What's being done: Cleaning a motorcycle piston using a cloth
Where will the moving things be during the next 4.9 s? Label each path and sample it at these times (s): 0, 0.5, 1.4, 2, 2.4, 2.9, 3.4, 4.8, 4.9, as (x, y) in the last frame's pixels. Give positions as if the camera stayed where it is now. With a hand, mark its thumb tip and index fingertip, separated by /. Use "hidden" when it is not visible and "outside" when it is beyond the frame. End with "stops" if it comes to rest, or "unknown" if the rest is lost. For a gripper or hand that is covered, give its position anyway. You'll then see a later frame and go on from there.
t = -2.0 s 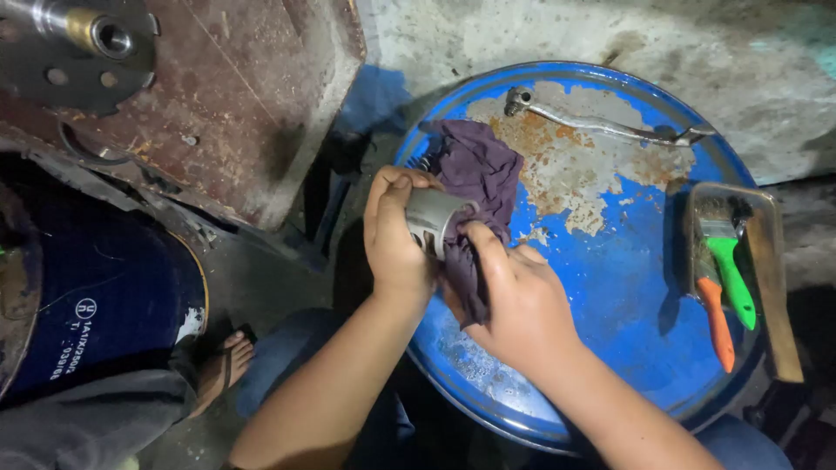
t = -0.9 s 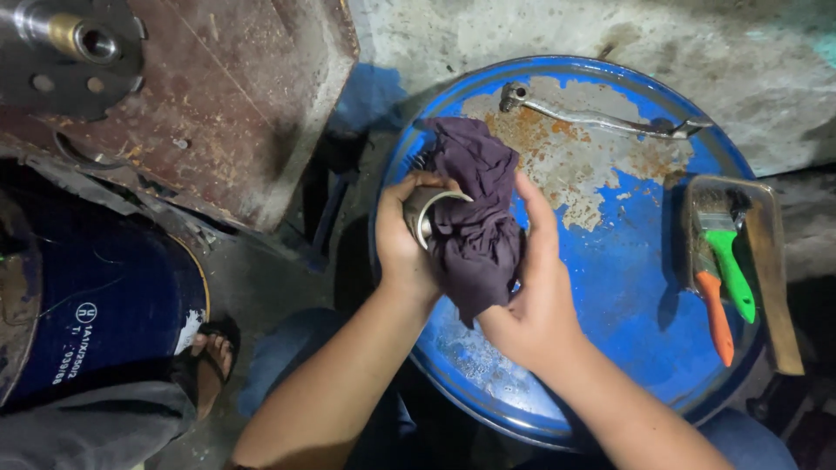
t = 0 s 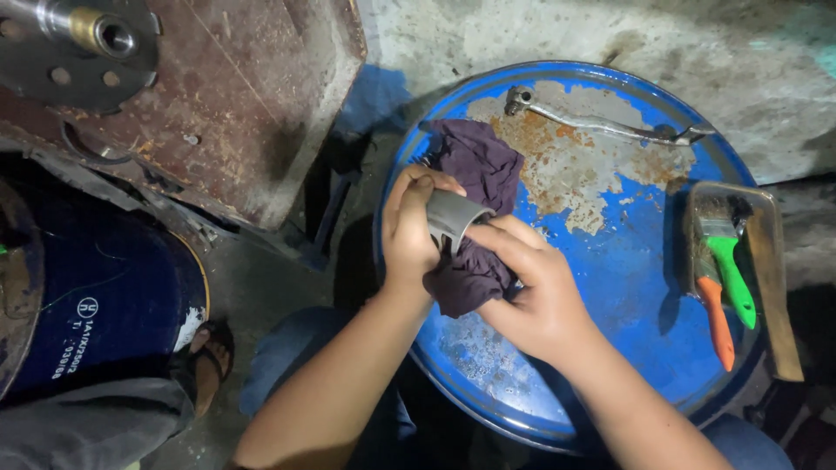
purple cloth: (477, 196) (478, 191) (483, 193) (478, 187) (484, 229) (489, 198) (484, 183) (484, 186) (486, 190)
left hand: (423, 179)/(442, 188) (435, 182)/(457, 190) (447, 184)/(463, 191) (432, 178)/(453, 185) (429, 173)/(447, 180) (448, 181)/(465, 188) (436, 183)/(453, 190) stops
right hand: (469, 273)/(458, 229) (461, 266)/(458, 232) (460, 268)/(455, 238) (461, 263)/(459, 229) (469, 256)/(476, 219) (485, 232)/(503, 215) (479, 285)/(473, 224) (497, 254)/(473, 232) (495, 249)/(488, 214)

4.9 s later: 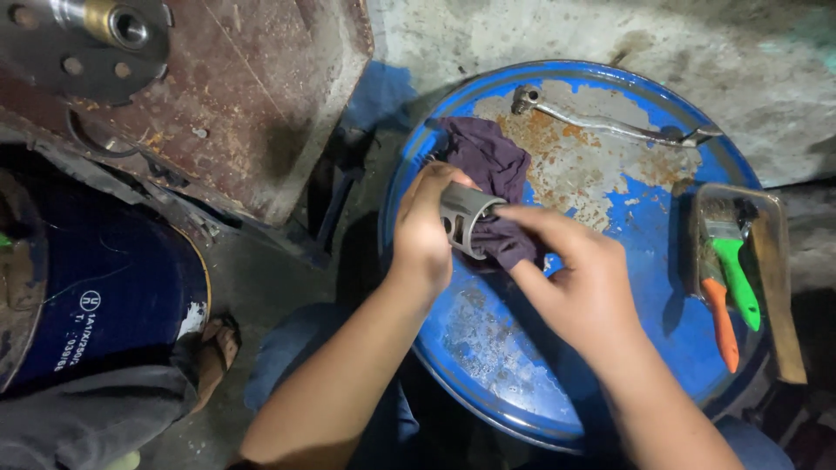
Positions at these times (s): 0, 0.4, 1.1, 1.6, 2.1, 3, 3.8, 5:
grey metal piston: (470, 218) (496, 231) (459, 209) (483, 225) (484, 235) (463, 213) (483, 230) (468, 229)
left hand: (449, 177)/(467, 186) (480, 182)/(492, 195) (443, 171)/(454, 177) (476, 186)/(484, 193) (475, 194)/(482, 206) (442, 170)/(459, 180) (469, 196)/(484, 201) (462, 173)/(481, 193)
right hand: (504, 248)/(498, 213) (526, 233)/(563, 208) (480, 237)/(499, 199) (478, 267)/(483, 223) (481, 280)/(483, 243) (526, 243)/(480, 223) (480, 284)/(479, 244) (499, 257)/(476, 237)

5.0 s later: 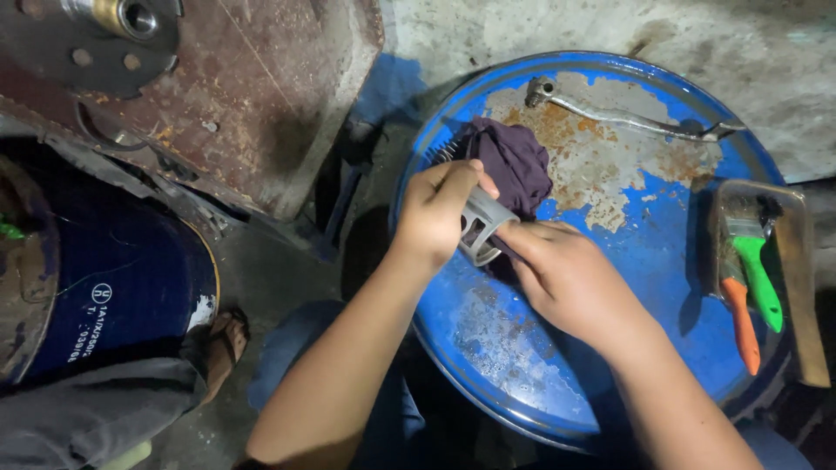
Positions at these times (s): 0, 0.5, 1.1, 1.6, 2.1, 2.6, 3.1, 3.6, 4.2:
grey metal piston: (482, 226) (450, 193) (474, 213) (492, 234) (481, 223) (480, 215) (503, 232) (501, 221) (501, 231)
left hand: (477, 168)/(496, 189) (440, 147)/(460, 155) (458, 175)/(480, 182) (481, 181)/(497, 204) (462, 184)/(484, 193) (470, 176)/(488, 180) (491, 184)/(512, 201) (485, 165)/(515, 190) (477, 182)/(504, 199)
right hand: (514, 255)/(491, 234) (510, 253)/(479, 230) (492, 252)/(484, 211) (493, 273)/(476, 230) (477, 261)/(481, 224) (482, 252)/(490, 219) (494, 271)/(490, 240) (493, 254)/(492, 226) (489, 268)/(485, 247)

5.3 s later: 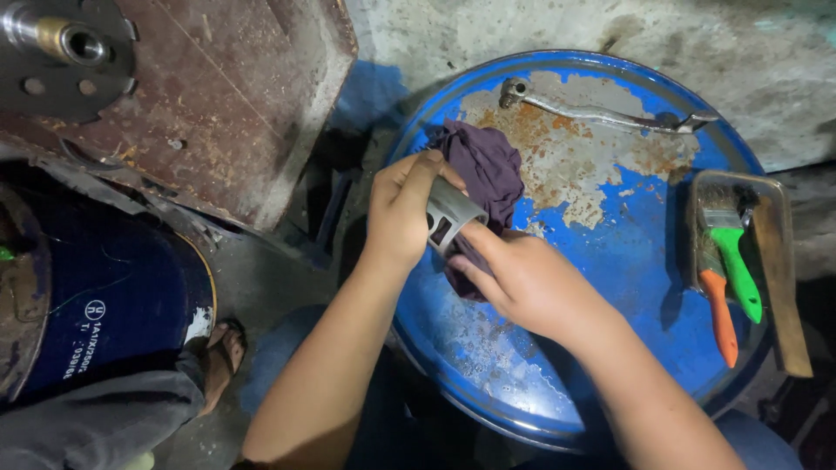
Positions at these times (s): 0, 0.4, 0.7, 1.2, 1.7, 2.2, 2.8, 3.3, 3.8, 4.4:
grey metal piston: (451, 215) (445, 206) (436, 197) (403, 178) (442, 198) (461, 218) (448, 203) (412, 183) (444, 204) (466, 216)
purple cloth: (487, 183) (487, 188) (484, 189) (468, 188) (480, 183) (487, 182) (486, 185) (481, 207) (510, 196) (487, 183)
left hand: (441, 160)/(467, 185) (421, 149)/(442, 169) (414, 142)/(441, 162) (367, 125)/(395, 145) (414, 153)/(443, 169) (445, 166)/(467, 184) (431, 150)/(454, 165) (386, 128)/(415, 145) (428, 144)/(460, 167) (456, 161)/(478, 185)
right hand: (466, 263)/(457, 234) (489, 247)/(455, 221) (487, 252)/(444, 215) (482, 243)/(458, 204) (458, 265)/(457, 198) (462, 262)/(446, 206) (469, 255)/(460, 214) (521, 202)/(513, 187) (576, 188)/(580, 175) (472, 273)/(469, 239)

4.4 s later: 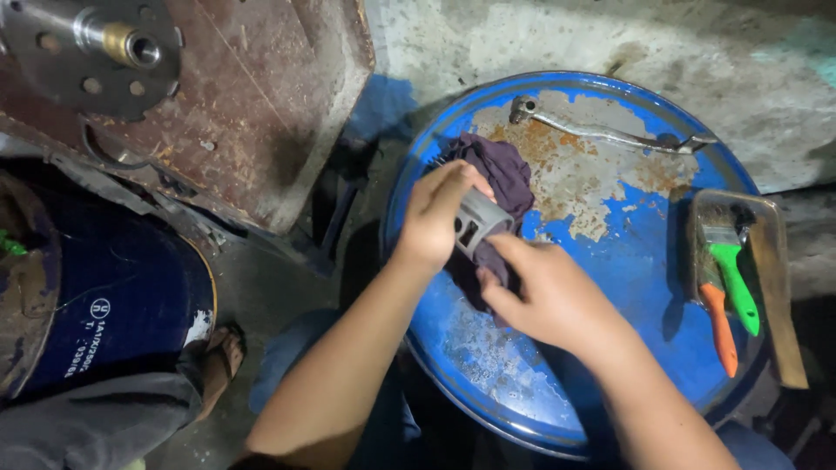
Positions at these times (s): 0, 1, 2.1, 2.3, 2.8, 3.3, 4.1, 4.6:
grey metal piston: (479, 223) (481, 227) (484, 226) (480, 228) (480, 221) (455, 208) (486, 234) (467, 222)
purple cloth: (500, 193) (498, 185) (501, 186) (501, 190) (499, 188) (513, 215) (501, 193) (500, 204)
left hand: (473, 170)/(492, 195) (469, 175)/(491, 199) (453, 172)/(489, 199) (446, 173)/(487, 201) (427, 166)/(481, 190) (402, 145)/(463, 173) (470, 170)/(494, 201) (417, 163)/(472, 192)
right hand: (484, 279)/(481, 246) (465, 276)/(468, 259) (472, 285)/(469, 233) (463, 290)/(455, 240) (473, 270)/(477, 224) (539, 241)/(548, 214) (503, 276)/(503, 253) (485, 291)/(449, 230)

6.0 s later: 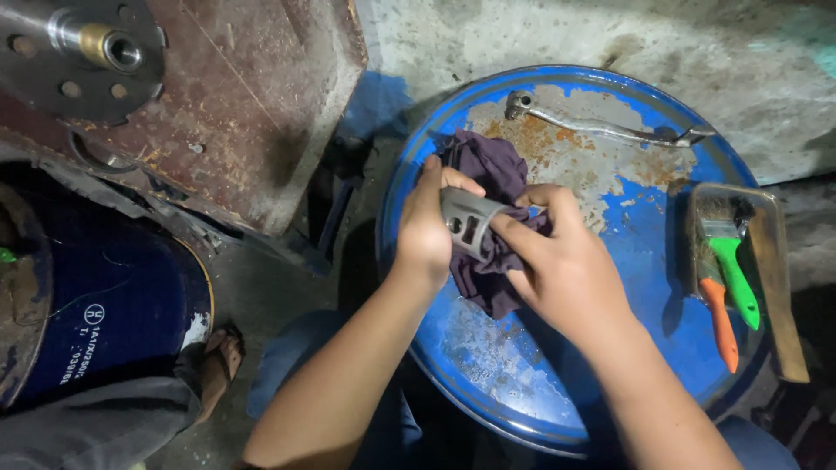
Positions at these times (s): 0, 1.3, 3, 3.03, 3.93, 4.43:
grey metal piston: (470, 222) (462, 211) (401, 176) (400, 176) (399, 197) (389, 194)
purple cloth: (496, 202) (509, 212) hidden hidden (493, 178) (454, 180)
left hand: (431, 164)/(475, 190) (429, 157)/(465, 179) (367, 152)/(378, 150) (366, 153)/(377, 151) (374, 162)/(381, 176) (364, 160)/(372, 171)
right hand: (509, 252)/(495, 224) (564, 224)/(598, 157) unknown

